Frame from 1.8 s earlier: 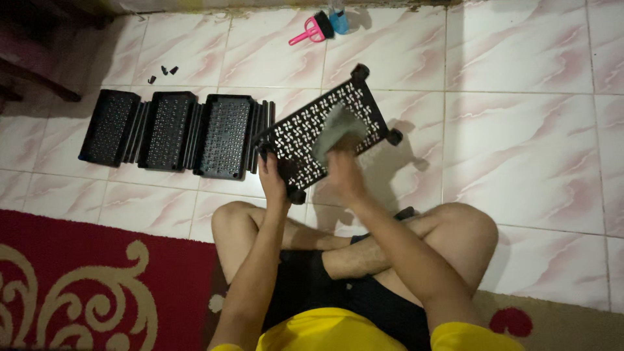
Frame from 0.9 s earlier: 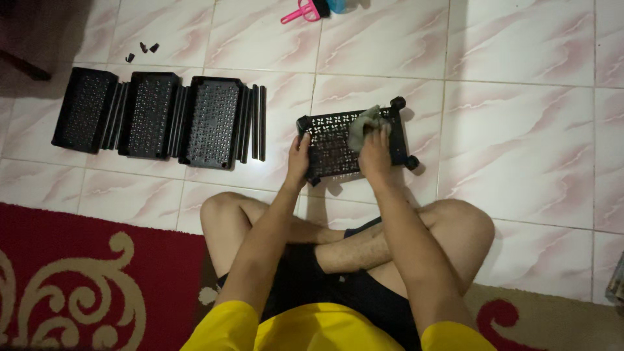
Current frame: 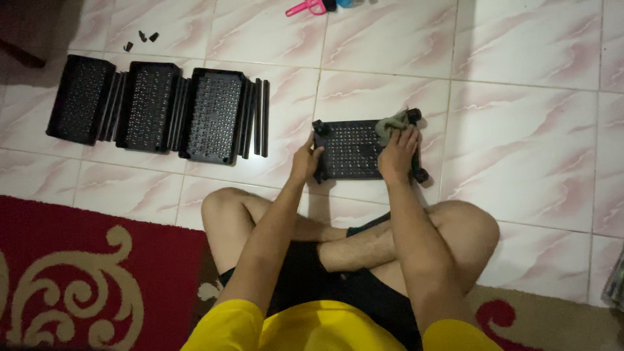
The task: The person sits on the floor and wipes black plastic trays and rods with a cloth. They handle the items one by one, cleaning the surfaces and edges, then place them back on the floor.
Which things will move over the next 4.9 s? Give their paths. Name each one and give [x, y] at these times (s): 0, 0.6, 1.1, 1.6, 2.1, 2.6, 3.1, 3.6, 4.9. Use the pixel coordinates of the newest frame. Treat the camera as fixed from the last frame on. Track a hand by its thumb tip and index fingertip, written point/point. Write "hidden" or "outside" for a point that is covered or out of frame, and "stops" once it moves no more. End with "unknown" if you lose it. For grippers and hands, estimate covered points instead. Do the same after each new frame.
black perforated tray with casters: [367, 149] [373, 153] [375, 154] [383, 151] stops
gray-green cloth: [392, 127] [346, 155] [345, 150] [356, 145] stops
black caster wheel: [320, 177] [320, 179] [325, 176] [325, 176] [336, 158] [335, 160] [341, 162] [347, 164] [334, 156]
black caster wheel: [320, 128] [347, 115] stops
left hand: [323, 149]/[312, 130] [324, 150]/[320, 134] [324, 151]/[321, 135] [333, 146]/[324, 130] [341, 165]/[330, 157] [336, 169]/[339, 150] [347, 167]/[355, 159] [343, 182]/[350, 176] [334, 162]/[324, 153]
right hand: [384, 150]/[394, 129] [360, 165]/[349, 153] [362, 160]/[350, 142] [355, 159]/[349, 145] [359, 159]/[356, 140] [359, 158]/[357, 139] [360, 159]/[356, 139] [359, 155]/[356, 137] [356, 156]/[353, 136]

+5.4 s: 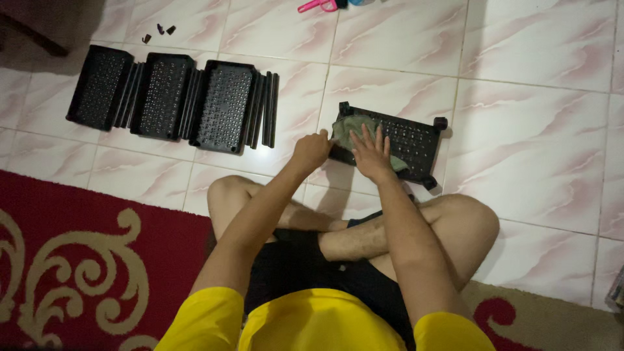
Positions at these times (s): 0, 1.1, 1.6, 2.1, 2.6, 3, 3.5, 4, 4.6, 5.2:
gray-green cloth: [355, 135] [353, 131] [326, 147] [346, 139] [331, 162] [308, 175] [286, 130] [273, 128] [295, 135] [291, 141]
black caster wheel: hidden [305, 122] [309, 159] [302, 179] [295, 180] [296, 188] [295, 149] [298, 148] [302, 146] hidden
left hand: [333, 141]/[322, 142] [302, 129]/[305, 110] [310, 161]/[313, 143] [294, 191]/[303, 168] [289, 198]/[281, 185] [309, 191]/[303, 182] [284, 156]/[285, 153] [263, 135]/[273, 136] [287, 144]/[294, 160] [297, 143]/[296, 143]
right hand: [353, 150]/[351, 131] [356, 150]/[355, 134] [345, 161]/[341, 153] [371, 140]/[357, 126] [362, 143]/[350, 121] [325, 152]/[316, 146] [310, 127]/[301, 113] [293, 154]/[291, 144] [306, 123]/[301, 123] [306, 127]/[299, 128]

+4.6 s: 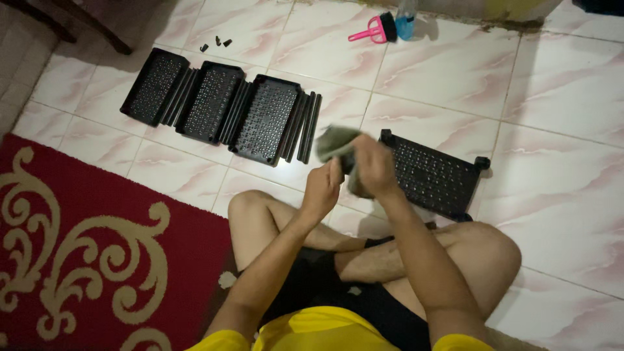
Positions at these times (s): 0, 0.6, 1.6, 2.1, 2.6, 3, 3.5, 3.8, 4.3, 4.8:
gray-green cloth: [342, 151] [338, 157] [366, 161] [354, 184] [360, 153] [341, 160] [383, 158] [362, 170] [391, 146] [330, 161]
black caster wheel: [346, 163] hidden [323, 147] [336, 160] [350, 173] [344, 167] [337, 159] [353, 178] [321, 150] [333, 156]
left hand: [334, 158]/[337, 175] [344, 159]/[342, 158] [301, 121]/[323, 144] [357, 167]/[354, 160] [342, 152]/[349, 171] [349, 169]/[348, 183] [329, 162]/[341, 156] [338, 173]/[352, 177] [311, 140]/[330, 148] [330, 161]/[338, 158]
right hand: [355, 141]/[349, 141] [354, 145]/[346, 145] [387, 147]/[368, 148] [357, 153]/[352, 162] [377, 152]/[373, 151] [350, 164]/[356, 164] [388, 141]/[376, 138] [376, 134]/[370, 136] [377, 155]/[375, 141] [345, 172]/[342, 156]

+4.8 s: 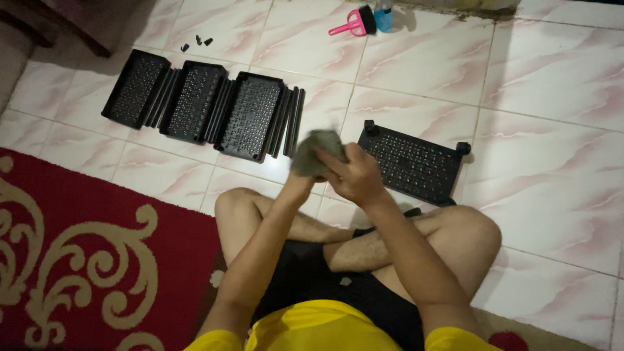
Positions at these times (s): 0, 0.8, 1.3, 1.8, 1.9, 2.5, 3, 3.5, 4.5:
gray-green cloth: [317, 152] [346, 161] [397, 139] [391, 150] [386, 159] [390, 169] [407, 160] stops
black caster wheel: [319, 147] [340, 157] [316, 125] [332, 102] [334, 105] stops
black caster wheel: [370, 126] [370, 126] [370, 126] [370, 126] [370, 126] [370, 126] [370, 126] [367, 135] [363, 139]
left hand: [318, 153]/[326, 149] [345, 163]/[340, 152] [324, 129]/[312, 125] [332, 105]/[326, 104] [334, 104]/[328, 103] [350, 160]/[350, 151] [357, 192]/[365, 175] [366, 144]/[377, 132] [369, 146]/[364, 142]
right hand: [333, 163]/[329, 147] [359, 148]/[349, 163] [416, 119]/[399, 128] [397, 127]/[393, 137] [388, 137]/[386, 146] [384, 149]/[384, 154] [398, 156]/[410, 140] [392, 184]/[396, 151] [402, 192]/[396, 157]

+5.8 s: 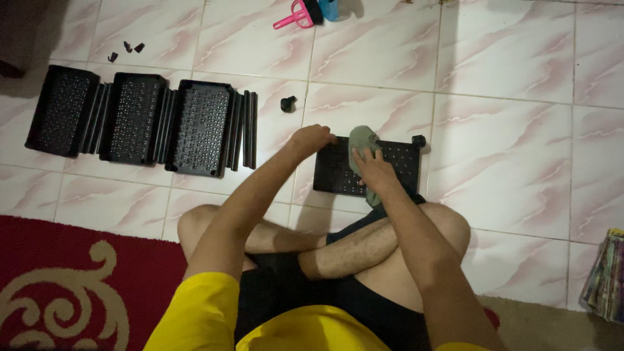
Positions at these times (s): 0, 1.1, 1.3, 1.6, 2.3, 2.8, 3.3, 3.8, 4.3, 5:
black perforated tray with casters: [368, 168] [366, 166] [379, 178] stops
gray-green cloth: [364, 153] [361, 152] [361, 151] [359, 151] [264, 174] [335, 162] [347, 167] [319, 186] [300, 193] [329, 164]
black caster wheel: [330, 137] [321, 126] [297, 121] [294, 139] [294, 161] [294, 180] [300, 188] [300, 189] [287, 186] [269, 180]
left hand: [324, 142]/[332, 143] [325, 129]/[316, 124] [288, 115]/[303, 122] [279, 140]/[295, 139] [289, 187]/[291, 178] [284, 190]/[291, 175] [310, 203]/[302, 183] [309, 204]/[302, 183] [305, 196]/[306, 180] [256, 196]/[280, 178]
right hand: [363, 183]/[353, 149] [362, 182]/[351, 149] [361, 182]/[350, 148] [360, 175]/[353, 149] [299, 212]/[284, 197] [366, 152]/[331, 142] [359, 127]/[342, 132] [323, 156]/[323, 153] [307, 179]/[306, 172] [332, 158]/[325, 151]

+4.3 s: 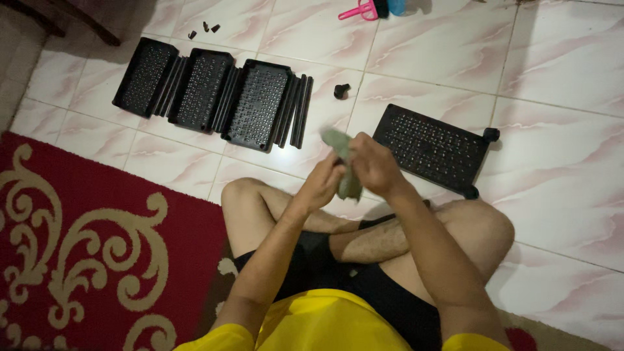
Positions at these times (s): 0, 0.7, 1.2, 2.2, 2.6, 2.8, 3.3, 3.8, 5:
gray-green cloth: [345, 164] [378, 139] [349, 191] [344, 137] [367, 141] [332, 145] [345, 127] [359, 124] [367, 160]
black caster wheel: [334, 156] [318, 149] [328, 156] [341, 165] [330, 145] [331, 148] [335, 155] [344, 139] [358, 130]
left hand: [350, 166]/[353, 153] [306, 156]/[329, 146] [313, 150]/[340, 152] [328, 153]/[346, 162] [312, 137]/[333, 137] [321, 138]/[334, 135] [322, 141]/[339, 157] [338, 148]/[345, 133] [355, 140]/[353, 120]
right hand: [354, 150]/[354, 145] [382, 133]/[375, 126] [340, 165]/[340, 150] [372, 151]/[377, 131] [386, 139]/[382, 119] [344, 147]/[341, 133] [359, 127]/[357, 130] [372, 118]/[365, 113] [377, 133]/[370, 132]

